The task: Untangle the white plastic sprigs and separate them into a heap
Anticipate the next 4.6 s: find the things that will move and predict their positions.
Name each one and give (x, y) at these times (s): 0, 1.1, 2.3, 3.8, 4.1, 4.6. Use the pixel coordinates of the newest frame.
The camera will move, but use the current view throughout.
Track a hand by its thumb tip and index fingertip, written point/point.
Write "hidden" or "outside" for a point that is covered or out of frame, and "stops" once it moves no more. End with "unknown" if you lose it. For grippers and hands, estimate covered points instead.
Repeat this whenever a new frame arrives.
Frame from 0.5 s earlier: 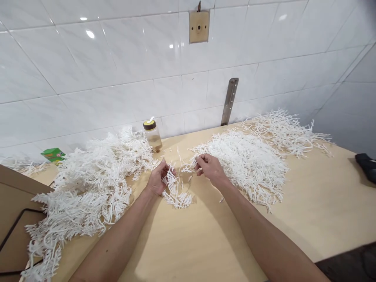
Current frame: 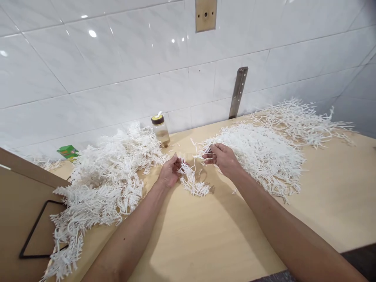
white plastic sprig cluster: (192, 179) (188, 174) (191, 169) (190, 174) stops
right hand: (208, 144)/(211, 150) (191, 169)/(191, 171) (192, 157)/(192, 163) (192, 159)/(191, 163) (193, 160)/(192, 164) (198, 158)/(196, 164)

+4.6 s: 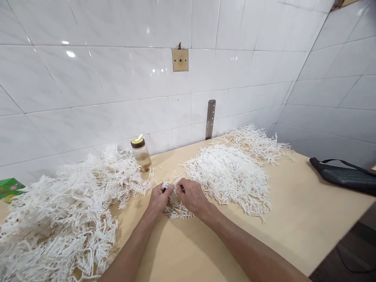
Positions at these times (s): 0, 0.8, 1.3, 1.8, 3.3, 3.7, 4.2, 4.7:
right hand: (182, 184)/(180, 190) (176, 187)/(174, 187) (180, 185)/(179, 189) (186, 178)/(184, 180) (207, 168)/(207, 169) (176, 187)/(175, 192) (178, 190)/(179, 195) (176, 191)/(177, 195)

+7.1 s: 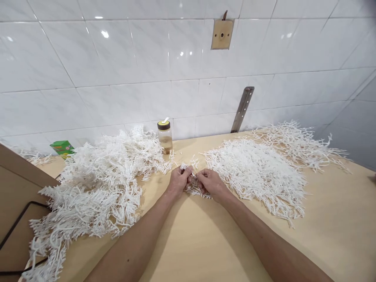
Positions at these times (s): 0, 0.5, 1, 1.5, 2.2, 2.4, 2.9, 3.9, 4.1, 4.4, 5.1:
white plastic sprig cluster: (194, 184) (199, 184) (194, 182) (198, 183) (201, 183) (200, 183) (203, 185) stops
left hand: (194, 166)/(189, 175) (194, 165)/(191, 172) (198, 167)/(191, 173) (196, 166)/(191, 174) (195, 175)/(199, 169) (196, 178)/(198, 168) (201, 171)/(198, 171) (206, 174)/(199, 177) (204, 173)/(198, 178) stops
right hand: (196, 177)/(198, 179) (209, 163)/(210, 164) (198, 173)/(197, 177) (203, 168)/(203, 173) (200, 171)/(201, 177) (203, 172)/(202, 173) (204, 173)/(203, 173) (203, 170)/(204, 169) (204, 170)/(204, 171) (205, 170)/(204, 175) (207, 174)/(205, 177)

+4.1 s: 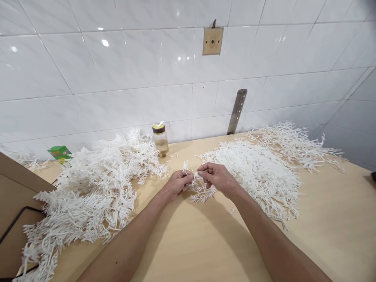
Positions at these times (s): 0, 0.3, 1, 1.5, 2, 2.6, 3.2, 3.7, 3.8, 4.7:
left hand: (198, 176)/(192, 180) (196, 176)/(190, 180) (196, 176)/(189, 181) (194, 177)/(188, 179) (193, 178)/(189, 180) (197, 177)/(191, 181) (196, 174)/(189, 179) (195, 174)/(190, 178) (195, 174)/(190, 179) (191, 168)/(187, 177)
right hand: (198, 173)/(199, 173) (199, 173)/(198, 177) (201, 176)/(199, 180) (205, 168)/(202, 169) (197, 175)/(196, 179) (197, 175)/(198, 180) (214, 167)/(212, 167) (195, 175)/(193, 176) (196, 174)/(194, 176) (200, 171)/(198, 172)

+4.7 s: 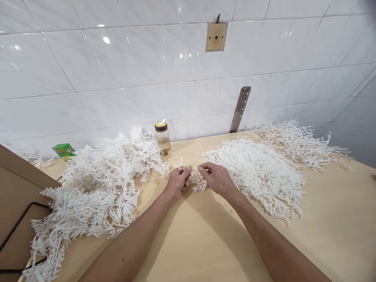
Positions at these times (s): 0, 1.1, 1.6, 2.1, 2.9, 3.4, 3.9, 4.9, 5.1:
white plastic sprig cluster: (197, 179) (194, 177) (198, 175) (193, 180) (195, 179) (193, 174) (192, 173) (195, 173) (195, 171)
right hand: (202, 168)/(200, 170) (203, 178)/(203, 180) (209, 163)/(209, 164) (198, 175)/(196, 179) (201, 172)/(200, 174) (200, 172)/(200, 176) (196, 174)/(198, 178) (196, 170)/(197, 173) (197, 169)/(197, 170)

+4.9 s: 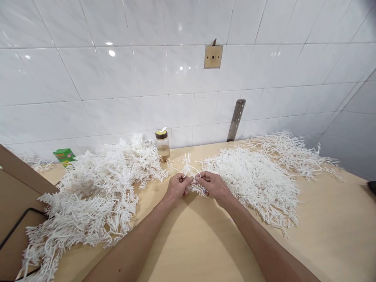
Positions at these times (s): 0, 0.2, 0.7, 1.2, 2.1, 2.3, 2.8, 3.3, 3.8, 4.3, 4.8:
white plastic sprig cluster: (194, 180) (194, 179) (196, 187) (192, 186) (193, 179) (190, 178) (189, 180) (172, 191) (196, 194) (190, 213) (175, 216)
left hand: (195, 176)/(189, 182) (195, 175)/(190, 183) (198, 180)/(191, 187) (196, 177)/(188, 185) (195, 177)/(189, 183) (187, 171)/(187, 177) (183, 169)/(180, 174) (179, 165)/(174, 173) (192, 176)/(188, 184) (192, 175)/(188, 183) (188, 178)/(182, 186)
right hand: (195, 178)/(196, 181) (196, 177)/(196, 178) (198, 176)/(201, 184) (199, 180)/(201, 188) (199, 171)/(202, 174) (199, 172)/(199, 177) (195, 180)/(193, 177) (184, 192)/(179, 183) (204, 169)/(202, 168) (187, 197)/(190, 193) (178, 197)/(179, 201)

